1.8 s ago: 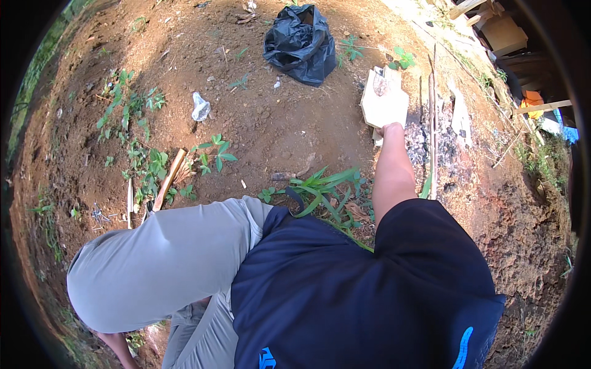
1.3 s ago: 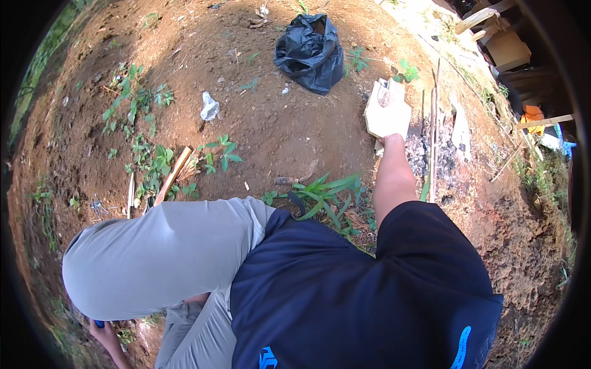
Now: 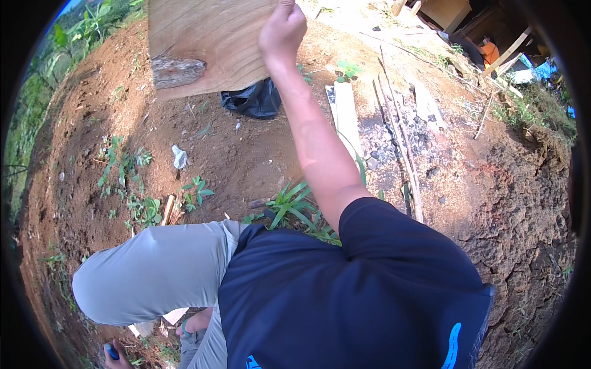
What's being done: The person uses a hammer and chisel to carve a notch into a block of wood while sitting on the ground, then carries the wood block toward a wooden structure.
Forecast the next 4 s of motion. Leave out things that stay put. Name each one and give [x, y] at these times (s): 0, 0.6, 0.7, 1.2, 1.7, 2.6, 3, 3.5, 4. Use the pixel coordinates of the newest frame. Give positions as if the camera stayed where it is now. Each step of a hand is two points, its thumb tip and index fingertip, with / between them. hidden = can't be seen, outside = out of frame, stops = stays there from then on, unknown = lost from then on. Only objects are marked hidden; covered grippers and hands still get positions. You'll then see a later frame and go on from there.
square wooden board with attached block: [214, 42] [38, 285] [69, 323] [132, 314] [133, 337] [93, 268] [79, 227] [178, 113] [217, 100]
blue-handled chisel: [112, 351] outside outside [143, 365] [144, 355] [139, 320] [130, 326] stops
left hand: [113, 341]/[119, 354] [92, 361]/[96, 365] outside [147, 355]/[152, 358] [152, 339]/[139, 346] [152, 320]/[143, 317] [161, 360]/[160, 358] unknown

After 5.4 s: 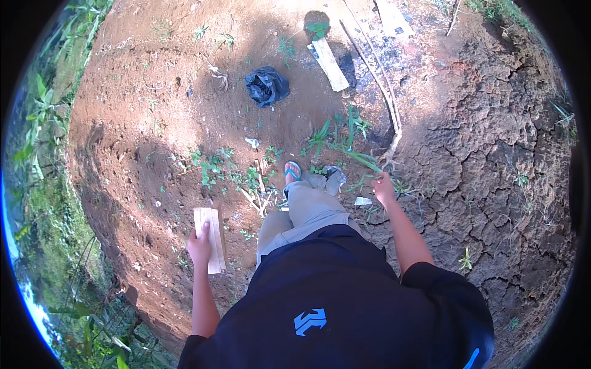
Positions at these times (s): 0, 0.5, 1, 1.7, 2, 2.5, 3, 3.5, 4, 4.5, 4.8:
square wooden board with attached block: [210, 239] [193, 169] [259, 89] [218, 91] [205, 36] outside outside outside outside outside outside
pale rectangular plank: [388, 20] [388, 20] [388, 20] [388, 20] [388, 20] [388, 20] [388, 20] [388, 20] [377, 7] [381, 1] outside
left hand: [206, 224]/[202, 231] [182, 154]/[186, 160] [252, 71]/[256, 76] [215, 71]/[214, 81] [214, 14]/[203, 31] outside outside outside outside outside outside
right hand: [369, 183]/[376, 175] [550, 206]/[551, 201] unknown

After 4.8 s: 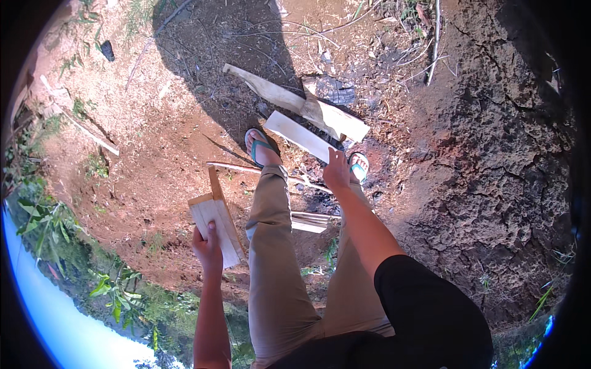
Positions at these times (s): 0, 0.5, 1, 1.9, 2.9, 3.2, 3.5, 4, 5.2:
square wooden board with attached block: [217, 223] [162, 277] [179, 277] [242, 193] [255, 176] [253, 178] [252, 196] [252, 265] [236, 352]
pale rectangular plank: [301, 137] [281, 153] [281, 153] [303, 137] stops
long tapered plank: [282, 97] [282, 97] [282, 97] [282, 97] [287, 105] [295, 108] [303, 118] [396, 142] [260, 84]
left hand: [210, 222]/[210, 222] [149, 273]/[159, 264] [161, 267]/[172, 266] [241, 190]/[233, 189] [256, 175]/[246, 174] [254, 177]/[245, 176] [251, 191]/[245, 190] [226, 265]/[233, 242] outside/[214, 334]
right hand: [330, 165]/[333, 148] [397, 204]/[403, 191] [351, 204]/[352, 191] [311, 153]/[312, 147] [332, 131]/[337, 121] [334, 135]/[339, 130] [346, 142]/[351, 140] [408, 159]/[401, 180] [400, 213]/[359, 199]

